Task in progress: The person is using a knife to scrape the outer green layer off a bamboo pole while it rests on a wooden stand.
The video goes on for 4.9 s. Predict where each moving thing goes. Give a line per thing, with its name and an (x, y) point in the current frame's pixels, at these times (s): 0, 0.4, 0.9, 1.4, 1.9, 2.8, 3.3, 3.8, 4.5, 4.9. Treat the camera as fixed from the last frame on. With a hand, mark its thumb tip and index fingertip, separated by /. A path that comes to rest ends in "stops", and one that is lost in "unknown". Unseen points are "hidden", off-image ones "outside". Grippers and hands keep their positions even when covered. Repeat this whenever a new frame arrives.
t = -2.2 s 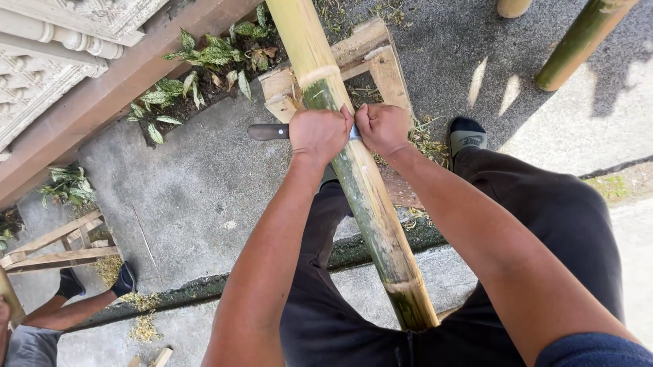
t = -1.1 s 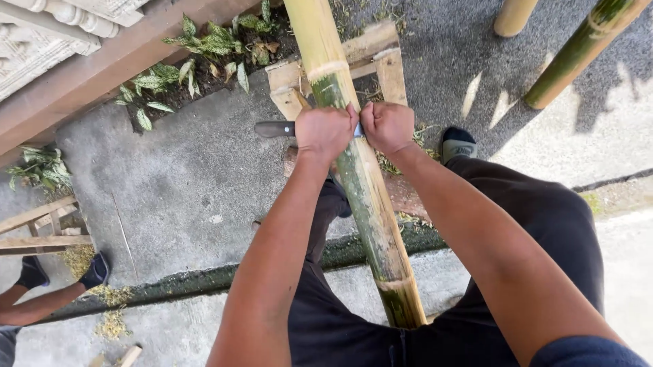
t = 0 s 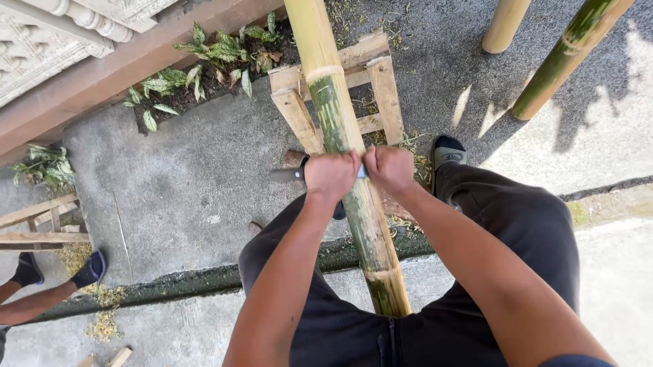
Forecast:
knife with dark wooden handle: (343, 172) (338, 161) (343, 179) (338, 164) (344, 172) (347, 186) (352, 219) (343, 159) (356, 214) (341, 153)
left hand: (354, 151)/(342, 172) (350, 141)/(339, 160) (353, 158)/(340, 178) (353, 143)/(340, 162) (357, 151)/(344, 167) (360, 165)/(347, 181) (364, 199)/(352, 215) (362, 139)/(348, 157) (370, 193)/(358, 208) (359, 135)/(347, 153)
right hand: (368, 147)/(376, 163) (364, 137)/(371, 152) (368, 153)/(376, 168) (365, 138)/(372, 153) (372, 145)/(378, 160) (373, 159)/(380, 173) (376, 192)/(385, 207) (373, 136)/(378, 151) (379, 188)/(386, 202) (367, 134)/(373, 147)

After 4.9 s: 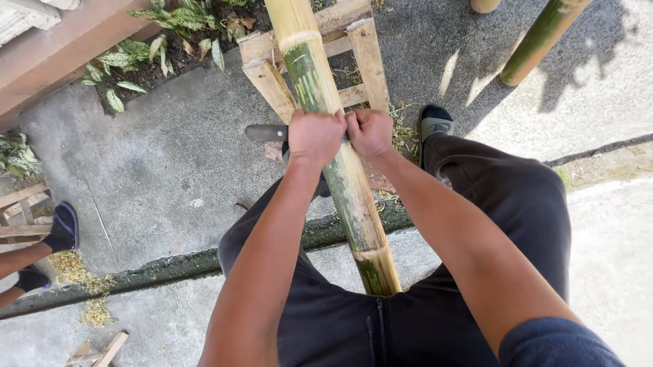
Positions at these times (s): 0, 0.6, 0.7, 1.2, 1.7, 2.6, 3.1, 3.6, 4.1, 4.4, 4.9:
knife with dark wooden handle: (321, 134) (327, 164) (332, 179) (325, 142) (328, 155) (346, 203) (336, 163) (347, 209) (330, 160) (340, 190) (336, 157)
left hand: (340, 113)/(328, 133) (341, 141)/(329, 159) (346, 157)/(334, 174) (343, 125)/(329, 145) (347, 136)/(333, 155) (361, 187)/(347, 202) (351, 148)/(340, 162) (359, 193)/(349, 205) (346, 143)/(336, 161) (354, 176)/(339, 193) (352, 142)/(338, 158)
right hand: (348, 112)/(355, 126) (353, 136)/(362, 149) (356, 152)/(367, 165) (351, 121)/(359, 136) (355, 133)/(359, 146) (368, 182)/(374, 194) (360, 144)/(365, 159) (366, 187)/(373, 199) (359, 142)/(363, 154) (365, 172)/(373, 184) (363, 135)/(368, 151)

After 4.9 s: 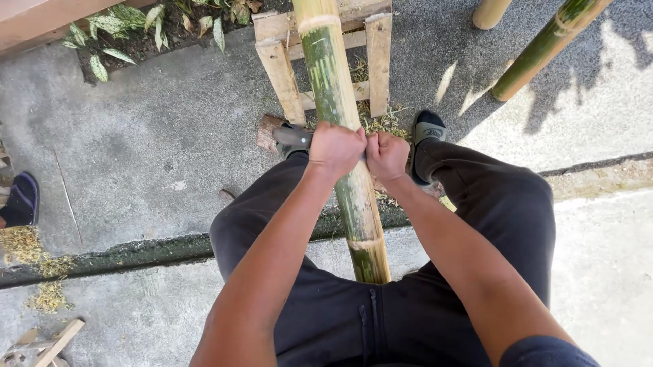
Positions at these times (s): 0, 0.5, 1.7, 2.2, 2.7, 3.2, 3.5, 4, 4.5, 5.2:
knife with dark wooden handle: (343, 148) (343, 186) (340, 161) (341, 173) (342, 178) (344, 175) (346, 178) (348, 188) (329, 145) (344, 200)
left hand: (361, 135)/(346, 150) (358, 169)/(343, 186) (359, 144)/(342, 159) (358, 159)/(343, 176) (362, 166)/(346, 180) (362, 164)/(349, 178) (363, 167)/(349, 181) (364, 180)/(350, 192) (345, 132)/(334, 151) (359, 182)/(347, 197)
right hand: (372, 129)/(375, 145) (368, 167)/(375, 182) (370, 141)/(373, 157) (369, 155)/(374, 171) (371, 161)/(374, 176) (370, 160)/(372, 174) (374, 162)/(376, 174) (375, 175)/(380, 188) (361, 126)/(367, 143) (371, 177)/(377, 191)

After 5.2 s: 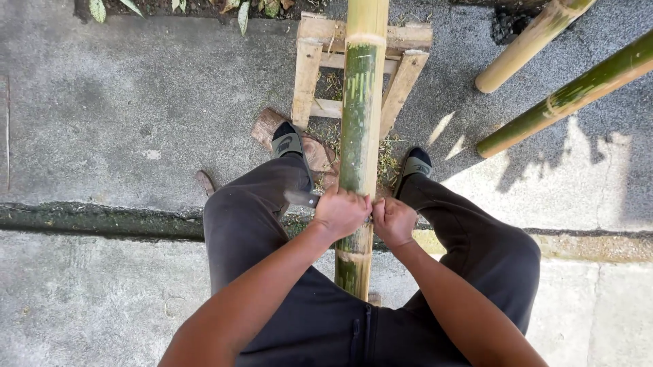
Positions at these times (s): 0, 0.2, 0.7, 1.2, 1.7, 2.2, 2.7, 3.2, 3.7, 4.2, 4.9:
knife with dark wooden handle: (350, 210) (350, 183) (351, 203) (353, 173) (354, 155) (347, 201) (351, 183) (351, 182) (348, 199) (348, 215) (353, 197)
left hand: (369, 196)/(353, 208) (371, 171)/(349, 185) (371, 190)/(353, 201) (374, 162)/(355, 176) (376, 146)/(358, 160) (366, 191)/(347, 201) (369, 177)/(353, 186) (369, 175)/(347, 187) (367, 189)/(350, 199) (365, 203)/(348, 215) (367, 193)/(361, 193)
right hand: (381, 194)/(383, 208) (384, 170)/(386, 189) (383, 186)/(386, 200) (387, 159)/(388, 176) (387, 148)/(388, 163) (378, 189)/(380, 205) (374, 175)/(381, 187) (383, 170)/(381, 186) (380, 185)/(382, 200) (379, 202)/(380, 217) (377, 183)/(375, 194)

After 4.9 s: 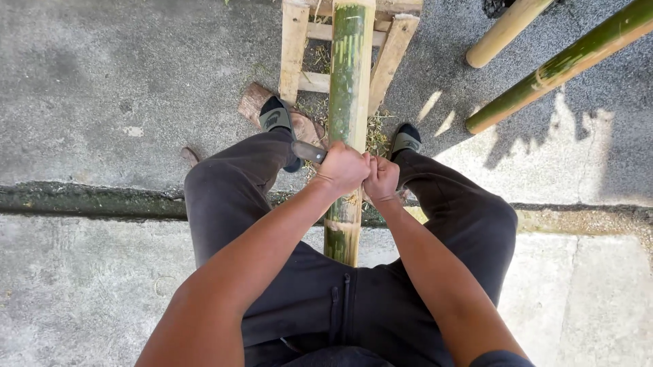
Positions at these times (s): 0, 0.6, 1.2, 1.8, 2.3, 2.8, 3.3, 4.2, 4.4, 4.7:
knife with dark wooden handle: (346, 167) (341, 161) (340, 183) (391, 119) (403, 153) (413, 146) (423, 138) (392, 97) (393, 107) (393, 110)
left hand: (359, 163)/(354, 164) (352, 160)/(346, 162) (354, 174)/(339, 184) (386, 125)/(382, 138) (433, 98)/(418, 114) (433, 66)/(425, 69) (383, 122)/(357, 94) (350, 79)/(342, 72) (364, 65)/(356, 56) (371, 74)/(352, 53)
right hand: (370, 153)/(367, 165) (368, 147)/(368, 161) (368, 171)/(370, 185) (378, 176)/(368, 164) (397, 146)/(401, 158) (396, 151)/(395, 164) (420, 148)/(409, 158) (382, 114)/(412, 128) (377, 121)/(412, 127) (376, 119)/(408, 124)

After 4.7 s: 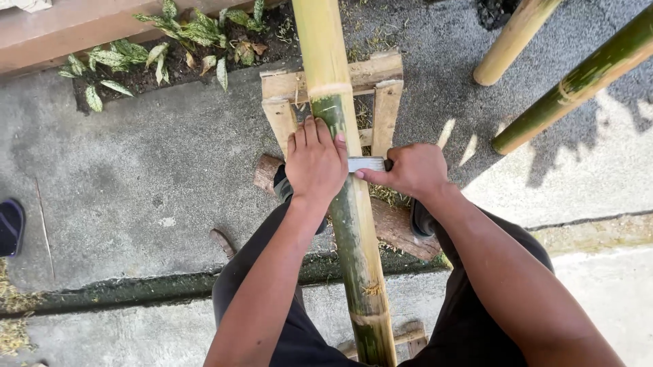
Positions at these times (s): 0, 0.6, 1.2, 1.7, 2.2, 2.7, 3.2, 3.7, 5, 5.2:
knife with dark wooden handle: (375, 165) (376, 164) (376, 159) (370, 138) (367, 120) (365, 109) (381, 153) (377, 138) (387, 142) (384, 138)
left hand: (340, 136)/(316, 119) (336, 131)/(320, 123) (335, 127)/(321, 121) (334, 102)/(321, 108) (332, 82)/(312, 70) (337, 65)/(311, 45) (344, 122)/(317, 107) (340, 100)/(310, 96) (351, 103)/(318, 92) (346, 99)/(314, 90)
right hand: (358, 179)/(399, 172) (356, 178)/(398, 173) (356, 175)/(397, 171) (350, 151)/(391, 153) (346, 134)/(388, 135) (344, 115)/(384, 130) (363, 167)/(402, 163) (357, 151)/(399, 155) (369, 156)/(404, 156) (363, 151)/(400, 152)

